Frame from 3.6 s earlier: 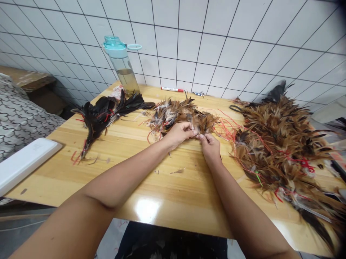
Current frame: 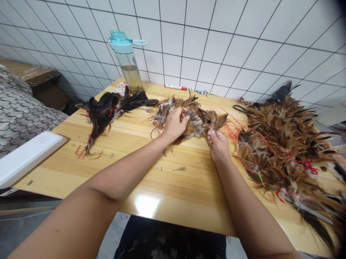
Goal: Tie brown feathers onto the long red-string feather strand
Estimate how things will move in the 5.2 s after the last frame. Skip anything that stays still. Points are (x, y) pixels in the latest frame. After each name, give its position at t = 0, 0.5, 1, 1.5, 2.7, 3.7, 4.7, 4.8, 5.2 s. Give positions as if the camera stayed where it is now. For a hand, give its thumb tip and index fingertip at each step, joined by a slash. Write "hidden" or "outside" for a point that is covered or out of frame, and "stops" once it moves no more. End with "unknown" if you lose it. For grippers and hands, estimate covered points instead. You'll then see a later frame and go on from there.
small bunch of brown feathers: (216, 122) (209, 122) (209, 122) (208, 123) stops
left hand: (187, 118)/(189, 114) (198, 129)/(202, 128) (201, 126)/(197, 127) (200, 128)/(199, 127) (201, 133)/(200, 134) (204, 132)/(199, 131) (207, 138)/(201, 139) (207, 138)/(201, 139) (205, 130)/(197, 132)
right hand: (210, 129)/(209, 134) (204, 132)/(204, 137) (204, 131)/(202, 136) (202, 133)/(199, 137) (200, 135)/(200, 140) (199, 135)/(197, 137) (197, 138)/(198, 143) (197, 138)/(198, 144) (195, 138)/(196, 139)

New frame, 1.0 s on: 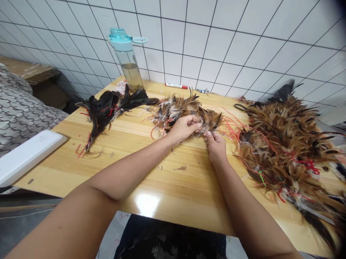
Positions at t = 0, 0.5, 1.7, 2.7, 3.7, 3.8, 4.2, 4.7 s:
left hand: (202, 125)/(198, 126) (201, 127)/(200, 127) (202, 132)/(201, 134) (205, 131)/(200, 131) (208, 137)/(202, 138) (208, 138)/(202, 139) (206, 129)/(198, 131) (207, 128)/(199, 131)
right hand: (205, 130)/(203, 136) (203, 132)/(200, 137) (201, 134)/(200, 139) (200, 134)/(198, 136) (198, 137)/(198, 143) (198, 137)/(199, 143) (196, 137)/(196, 138) (197, 135)/(196, 139)

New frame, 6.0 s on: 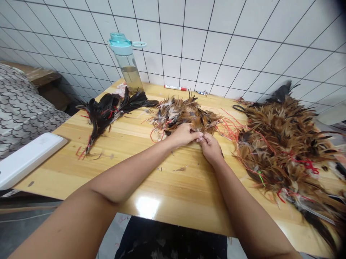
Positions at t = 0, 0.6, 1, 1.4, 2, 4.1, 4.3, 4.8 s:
left hand: (202, 136)/(200, 138) (199, 134)/(199, 133) (202, 138)/(201, 136) (204, 141)/(202, 139) (203, 137)/(196, 138) (197, 134)/(198, 135) stops
right hand: (199, 137)/(197, 142) (197, 136)/(197, 139) (196, 139)/(195, 144) (197, 136)/(197, 143) (197, 137)/(195, 142) (209, 131)/(205, 136) (207, 132)/(203, 136) (203, 135)/(202, 140)

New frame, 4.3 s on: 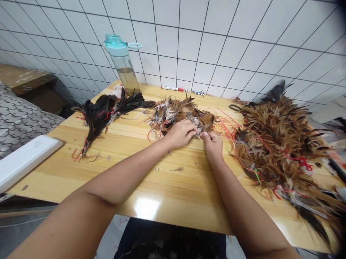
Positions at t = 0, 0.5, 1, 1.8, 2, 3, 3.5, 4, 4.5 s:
left hand: (194, 132)/(196, 133) (193, 131)/(195, 134) (195, 130)/(197, 131) (193, 139)/(193, 141) (193, 133)/(194, 135) (196, 130)/(197, 130) (191, 134)/(188, 133) (191, 128)/(192, 130) (193, 130)/(193, 132)

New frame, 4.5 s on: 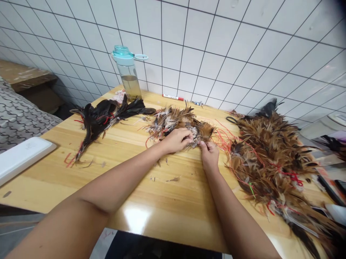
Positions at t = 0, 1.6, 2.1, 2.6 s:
small bunch of brown feathers: (205, 132) hidden (213, 133) (208, 133)

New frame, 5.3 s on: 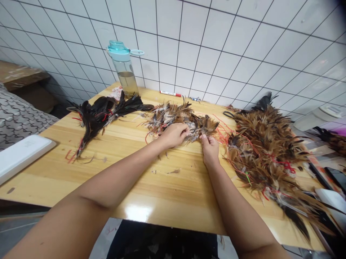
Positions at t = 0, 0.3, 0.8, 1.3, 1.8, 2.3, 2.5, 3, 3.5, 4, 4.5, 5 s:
small bunch of brown feathers: (208, 127) (203, 127) (201, 129) (208, 127) (209, 127) (209, 127) (210, 127) (205, 127) (202, 128) (201, 129) (203, 127) (201, 130)
left hand: (187, 134)/(188, 136) (192, 136)/(192, 138) (194, 137)/(192, 139) (193, 137)/(190, 136) (192, 136)/(191, 138) (197, 142)/(195, 143) (198, 146)/(194, 145) (194, 139)/(192, 140) (192, 139)/(194, 138) (192, 138)/(191, 138) (192, 130)/(192, 129) (194, 137)/(194, 138)
right hand: (203, 135)/(199, 138) (199, 136)/(198, 140) (192, 139)/(193, 143) (203, 135)/(200, 137) (204, 134)/(200, 137) (204, 134)/(201, 137) (205, 134)/(201, 136) (202, 136)/(199, 140) (197, 139)/(196, 144) (194, 140)/(193, 144) (197, 137)/(196, 140) (193, 138)/(192, 143)

